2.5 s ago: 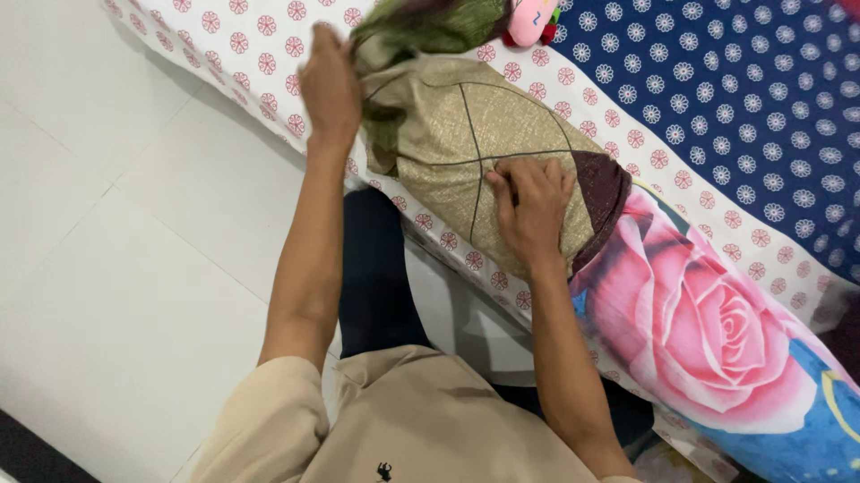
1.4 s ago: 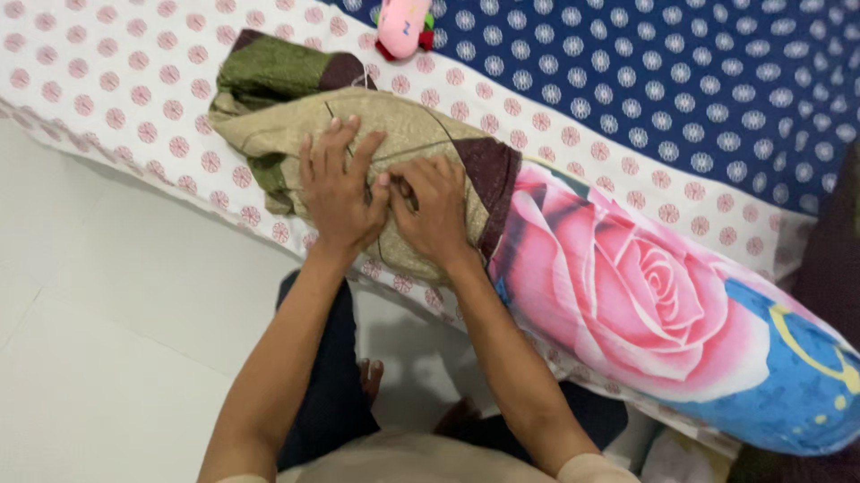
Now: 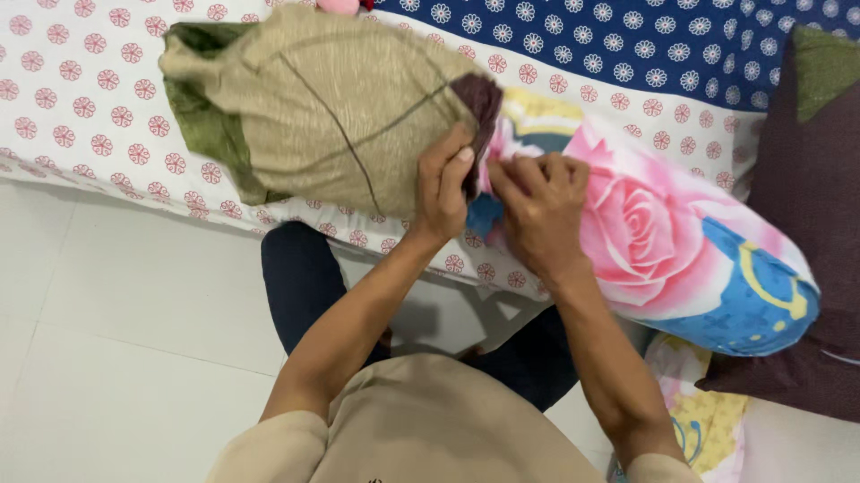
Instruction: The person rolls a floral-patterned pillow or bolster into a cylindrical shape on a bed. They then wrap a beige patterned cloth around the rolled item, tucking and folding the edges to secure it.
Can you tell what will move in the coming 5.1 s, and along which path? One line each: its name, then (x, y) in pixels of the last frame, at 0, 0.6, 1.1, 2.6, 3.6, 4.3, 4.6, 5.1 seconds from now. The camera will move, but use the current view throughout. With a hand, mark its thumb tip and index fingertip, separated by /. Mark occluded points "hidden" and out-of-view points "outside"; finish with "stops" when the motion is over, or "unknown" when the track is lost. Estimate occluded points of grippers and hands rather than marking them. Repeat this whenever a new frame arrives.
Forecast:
floral bolster pillow: (645, 235) (644, 246) (646, 252) (654, 259) (649, 205) (658, 221) (666, 224) (677, 223)
beige, green and maroon patterned cloth cover: (329, 114) (330, 125) (333, 123) (345, 103) (333, 130) (355, 128) stops
left hand: (465, 155)/(470, 162) (498, 178)/(473, 145) (490, 155)/(491, 143) (509, 173)/(478, 147) (472, 145)/(454, 116) (541, 179)/(532, 168) (516, 146)/(486, 134) (509, 138)/(498, 134)
right hand: (497, 193)/(490, 166) (477, 255)/(483, 227) (487, 229)/(514, 156) (541, 193)/(566, 161) (494, 245)/(503, 151) (504, 242)/(502, 217) (541, 198)/(557, 164) (550, 169)/(550, 168)

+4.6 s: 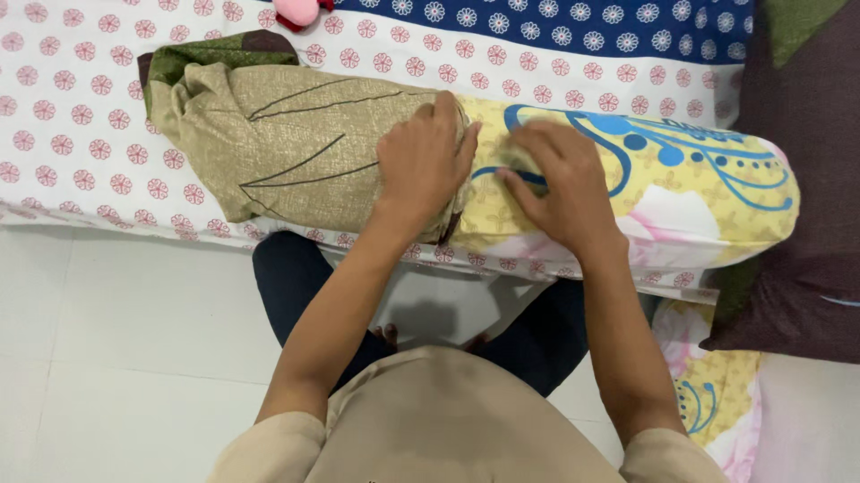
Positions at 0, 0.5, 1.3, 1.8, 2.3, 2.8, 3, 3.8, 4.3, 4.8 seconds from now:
floral bolster pillow: (629, 185) (638, 182) (626, 154) (619, 171) (632, 177) (649, 145) (625, 169) (626, 185) (628, 170) (634, 174)
beige, green and maroon patterned cloth cover: (302, 138) (307, 136) (300, 113) (302, 128) (312, 128) (318, 88) (309, 119) (308, 121) (310, 130) (312, 132)
left hand: (472, 129)/(442, 121) (463, 121)/(452, 119) (453, 157)/(434, 103) (452, 91)/(450, 87) (487, 112)/(488, 101) (491, 113)/(488, 127) (489, 167)/(471, 156) (476, 128)/(459, 126) (454, 152)/(437, 124) (498, 132)/(490, 128)
right hand: (504, 176)/(514, 140) (507, 147)/(506, 145) (468, 179)/(500, 85) (477, 209)/(478, 151) (492, 211)/(486, 175) (495, 186)/(484, 173) (466, 225)/(468, 211) (481, 188)/(505, 116) (484, 227)/(496, 161) (489, 207)/(489, 185)

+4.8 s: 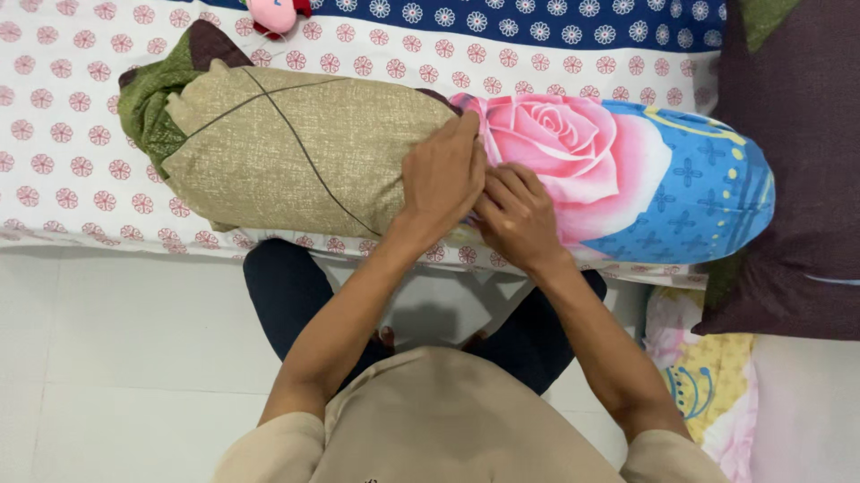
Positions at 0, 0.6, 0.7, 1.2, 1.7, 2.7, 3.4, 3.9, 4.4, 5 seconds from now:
floral bolster pillow: (615, 177) (611, 201) (608, 196) (606, 172) (602, 151) (612, 170) (611, 185) (613, 174) (595, 158) (603, 170)
beige, green and maroon patterned cloth cover: (296, 148) (319, 112) (318, 105) (318, 92) (292, 127) (294, 140) (290, 150) (292, 145) (273, 158) (278, 159)
left hand: (480, 141)/(472, 137) (472, 177)/(456, 187) (472, 177)/(448, 178) (467, 122)/(455, 118) (462, 216)/(442, 205) (489, 166)/(484, 160) (481, 156)/(453, 154) (473, 126)/(459, 134) (468, 186)/(444, 192) (446, 145)/(420, 129)
right hand: (475, 214)/(474, 193) (454, 242)/(454, 217) (465, 239)/(465, 221) (492, 151)/(494, 147) (494, 219)/(503, 205) (479, 194)/(480, 167) (493, 164)/(499, 130) (498, 128)/(508, 129) (491, 222)/(501, 188) (476, 229)/(463, 152)

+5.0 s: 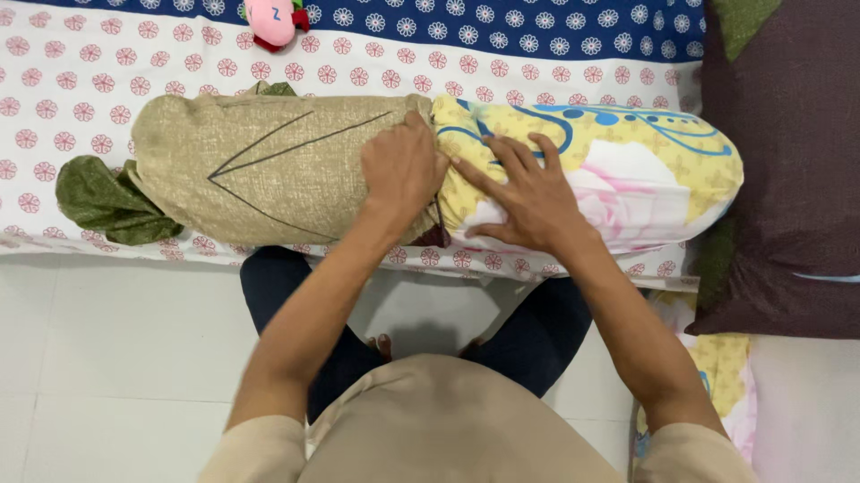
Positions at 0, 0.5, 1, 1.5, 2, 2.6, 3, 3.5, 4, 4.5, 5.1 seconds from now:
floral bolster pillow: (591, 174) (611, 187) (594, 157) (596, 176) (590, 187) (606, 193) (631, 145) (603, 160) (609, 175) (612, 173) (609, 193)
beige, green and maroon patterned cloth cover: (269, 168) (280, 154) (273, 148) (274, 149) (265, 163) (274, 157) (295, 142) (284, 172) (292, 165) (287, 181) (321, 147)
left hand: (436, 151)/(411, 136) (497, 163)/(481, 155) (459, 191)/(450, 184) (462, 196)/(442, 197) (439, 180)/(425, 169) (471, 140)/(464, 134) (483, 163)/(478, 164) (471, 167)/(450, 169) (466, 159)/(445, 155) (496, 165)/(481, 164) (497, 208)/(479, 208)
right hand: (467, 234)/(453, 158) (461, 211)/(465, 178) (470, 197)/(463, 167) (449, 206)/(459, 131) (459, 231)/(465, 131) (469, 219)/(472, 181) (499, 188)/(498, 165) (488, 176)/(515, 114) (478, 208)/(507, 130) (486, 211)/(496, 182) (478, 241)/(486, 210)

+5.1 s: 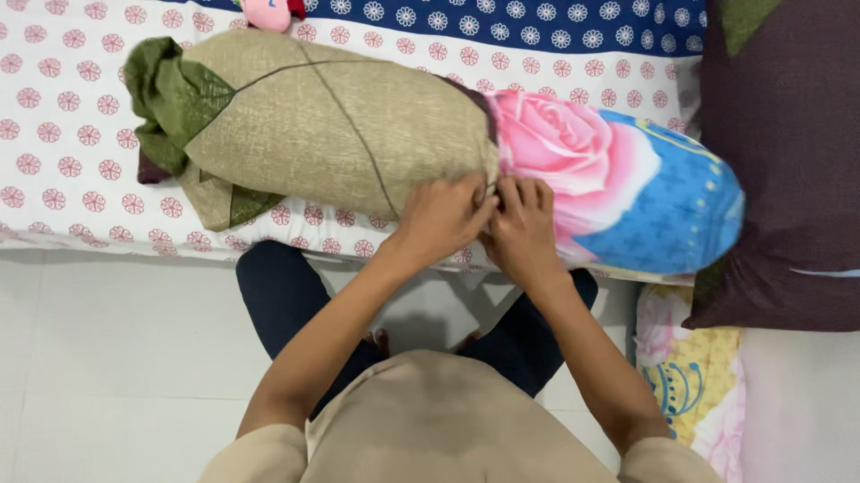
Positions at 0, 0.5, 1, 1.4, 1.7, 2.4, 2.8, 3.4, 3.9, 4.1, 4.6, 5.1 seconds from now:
floral bolster pillow: (611, 181) (615, 207) (605, 216) (604, 216) (628, 187) (609, 199) (605, 197) (611, 203) (656, 158) (633, 176) (627, 176) (620, 161)
beige, green and maroon patterned cloth cover: (316, 130) (302, 139) (285, 151) (288, 153) (303, 119) (300, 126) (295, 120) (295, 122) (312, 92) (325, 98) (306, 113) (300, 126)
left hand: (498, 196)/(479, 195) (501, 161)/(479, 129) (463, 152)/(459, 135) (487, 142)/(482, 128) (495, 119)/(490, 131) (495, 191)/(462, 196) (484, 141)/(455, 127) (503, 133)/(495, 130) (490, 157)/(477, 164) (488, 203)/(477, 192) (502, 133)/(464, 112) (465, 160)/(449, 130)
right hand: (477, 230)/(486, 198) (493, 177)/(514, 112) (485, 205)/(506, 144) (492, 178)/(493, 166) (482, 166)/(485, 158) (482, 198)/(510, 111) (482, 216)/(501, 133) (495, 199)/(492, 184) (491, 180)/(489, 169) (501, 222)/(505, 199) (510, 145)/(529, 115) (500, 171)/(499, 149)

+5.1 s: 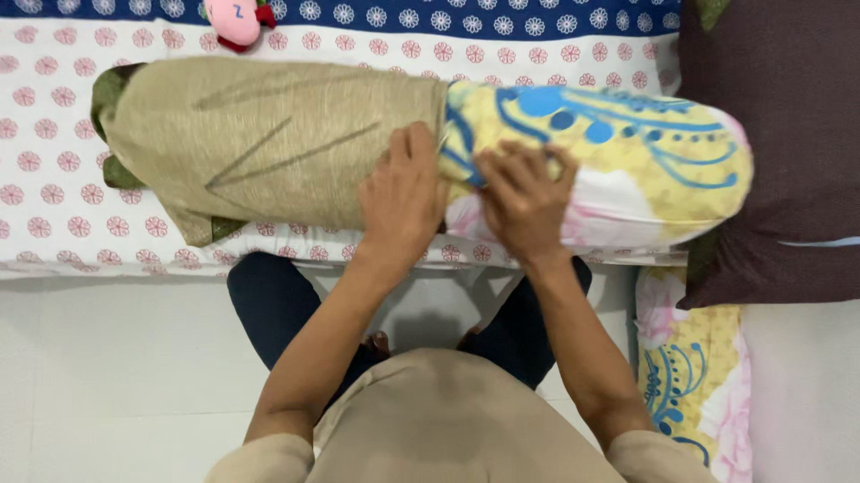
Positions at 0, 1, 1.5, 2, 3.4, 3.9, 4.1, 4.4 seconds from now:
floral bolster pillow: (598, 164) (615, 177) (587, 157) (583, 176) (608, 153) (601, 160) (604, 158) (593, 171)
beige, green and maroon patterned cloth cover: (275, 145) (279, 137) (265, 141) (254, 144) (271, 139) (272, 159) (274, 156) (268, 161)
left hand: (444, 169)/(425, 141) (496, 129)/(492, 123) (455, 225)/(465, 185) (461, 149)/(434, 146) (467, 159)/(458, 158) (487, 164)/(448, 161) (479, 175)/(450, 154) (474, 153)/(452, 136)
right hand: (481, 178)/(478, 157) (461, 202)/(464, 199) (474, 223)/(475, 215) (471, 180)/(484, 140) (479, 198)/(473, 163) (502, 189)/(523, 107) (484, 191)/(506, 93) (469, 204)/(498, 122)

